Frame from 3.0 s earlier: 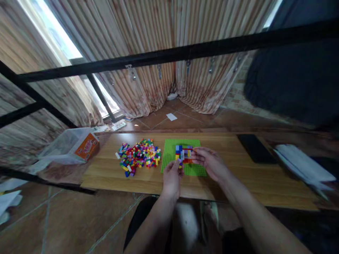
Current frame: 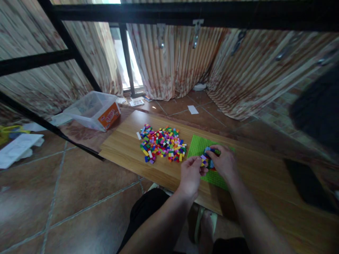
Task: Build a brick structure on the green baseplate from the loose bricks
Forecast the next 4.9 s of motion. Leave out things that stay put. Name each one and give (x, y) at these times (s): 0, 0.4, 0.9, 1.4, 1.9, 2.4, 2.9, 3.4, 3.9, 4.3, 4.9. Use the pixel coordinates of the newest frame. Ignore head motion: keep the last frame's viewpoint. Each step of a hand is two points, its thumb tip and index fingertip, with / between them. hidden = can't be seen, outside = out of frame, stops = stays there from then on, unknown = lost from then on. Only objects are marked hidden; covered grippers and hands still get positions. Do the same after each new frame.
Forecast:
small red brick: hidden hidden hidden (177, 156) (194, 148) (191, 150) hidden hidden hidden hidden hidden
left hand: (204, 156)/(203, 161) (167, 145)/(166, 148) (160, 145)/(158, 144) (164, 145)/(162, 145) (178, 146)/(177, 149) (194, 153)/(190, 156) (190, 151)/(187, 154) (191, 151)/(187, 155) (192, 152)/(188, 155) (192, 153)/(189, 156) (189, 149)/(187, 155)
right hand: (208, 149)/(209, 149) (192, 154)/(190, 155) (168, 162)/(171, 162) (178, 155)/(179, 158) (197, 149)/(194, 146) (191, 153)/(190, 153) (218, 143)/(217, 144) (206, 152)/(205, 153) (206, 151)/(207, 154) (206, 150)/(207, 153) (189, 153)/(185, 152)

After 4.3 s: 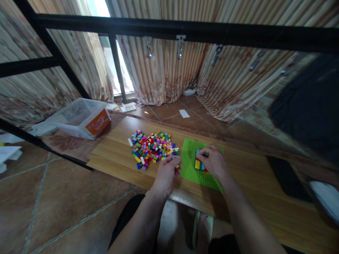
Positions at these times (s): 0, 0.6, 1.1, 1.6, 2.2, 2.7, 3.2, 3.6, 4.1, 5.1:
small lavender brick: hidden hidden (165, 153) (174, 155) (207, 147) (225, 151) (213, 154) (200, 155) (199, 156) hidden
left hand: (183, 157)/(181, 161) (181, 154)/(179, 160) (170, 158)/(169, 155) (177, 160)/(178, 158) (182, 159)/(179, 160) (191, 162)/(187, 162) (195, 163)/(191, 162) (192, 162)/(189, 161) stops
right hand: (198, 153)/(198, 156) (180, 157)/(177, 157) (171, 155)/(166, 152) (175, 156)/(172, 156) (207, 146)/(206, 148) (226, 150)/(226, 150) (213, 156)/(209, 155) (202, 155)/(198, 156) (201, 157)/(199, 156) (198, 154)/(201, 150)

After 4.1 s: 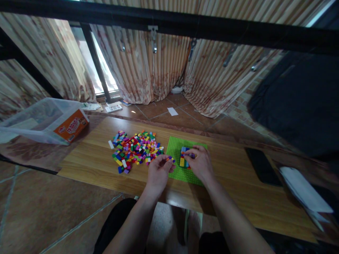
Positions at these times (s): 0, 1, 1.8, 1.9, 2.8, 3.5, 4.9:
small purple brick: (174, 161) (173, 161) (167, 157) (167, 157) (196, 146) (181, 154) hidden
right hand: (186, 155)/(184, 154) (183, 152)/(186, 148) (168, 157)/(168, 157) (168, 157)/(169, 158) (197, 145)/(197, 146) (182, 153)/(178, 156) (183, 157)/(177, 155)

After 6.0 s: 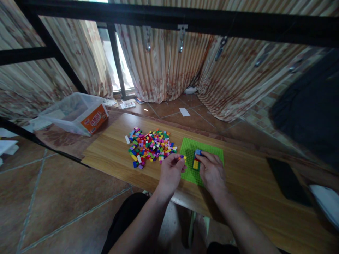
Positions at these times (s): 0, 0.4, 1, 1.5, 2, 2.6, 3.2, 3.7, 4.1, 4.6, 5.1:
small dark violet brick: (182, 157) (184, 159) (197, 156) (206, 154) (205, 153) (208, 151) (200, 158) (200, 159) hidden hidden hidden
small yellow brick: (185, 157) (188, 161) (186, 160) (186, 160) (187, 159) (187, 160) (187, 159) (187, 158) (186, 158) (185, 158) (169, 153)
left hand: (186, 160)/(184, 160) (188, 163)/(187, 162) (187, 164)/(190, 164) (185, 161)/(184, 160) (188, 162)/(187, 161) (188, 162)/(187, 161) (187, 161)/(185, 160) (187, 161)/(185, 160) (186, 161)/(185, 160) (185, 161)/(184, 160) (170, 155)/(167, 154)
right hand: (202, 161)/(194, 156) (200, 159)/(194, 153) (188, 161)/(183, 162) (208, 154)/(206, 153) (206, 156)/(205, 152) (209, 152)/(206, 150) (201, 159)/(199, 160) (201, 160)/(200, 160) (206, 155)/(207, 156) (201, 157)/(203, 159) (202, 156)/(203, 159)

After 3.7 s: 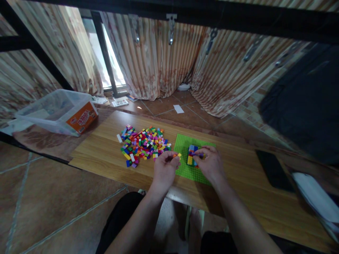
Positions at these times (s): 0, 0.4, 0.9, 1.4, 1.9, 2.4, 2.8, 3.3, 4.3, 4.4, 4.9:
small yellow brick: (180, 155) (179, 155) (179, 154) (162, 150) hidden hidden hidden hidden hidden hidden hidden
left hand: (180, 157)/(179, 156) (180, 157)/(179, 156) (178, 157)/(177, 156) (163, 152)/(160, 152) (149, 144)/(153, 143) unknown
right hand: (195, 155)/(194, 156) (199, 151)/(200, 152) (195, 153)/(197, 155) (195, 152)/(197, 154) (209, 146)/(207, 149) (209, 146)/(206, 148) (209, 146)/(205, 149) (209, 147)/(206, 149) (210, 147)/(206, 148) (209, 147)/(206, 148) (194, 154)/(200, 155)

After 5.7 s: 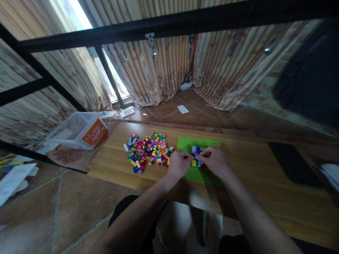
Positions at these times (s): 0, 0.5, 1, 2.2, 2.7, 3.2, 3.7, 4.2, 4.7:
left hand: (191, 157)/(194, 160) (165, 142)/(170, 144) (161, 137)/(163, 133) (189, 144)/(189, 145) (196, 152)/(194, 150) (191, 153)/(191, 155) (193, 154)/(192, 156) (193, 152)/(191, 157) (195, 152)/(192, 155)
right hand: (196, 155)/(202, 156) (197, 154)/(203, 158) (200, 151)/(202, 156) (204, 147)/(202, 150) (194, 151)/(191, 151) (195, 154)/(193, 154) (196, 154)/(193, 155) (201, 150)/(199, 151) (204, 148)/(201, 149)

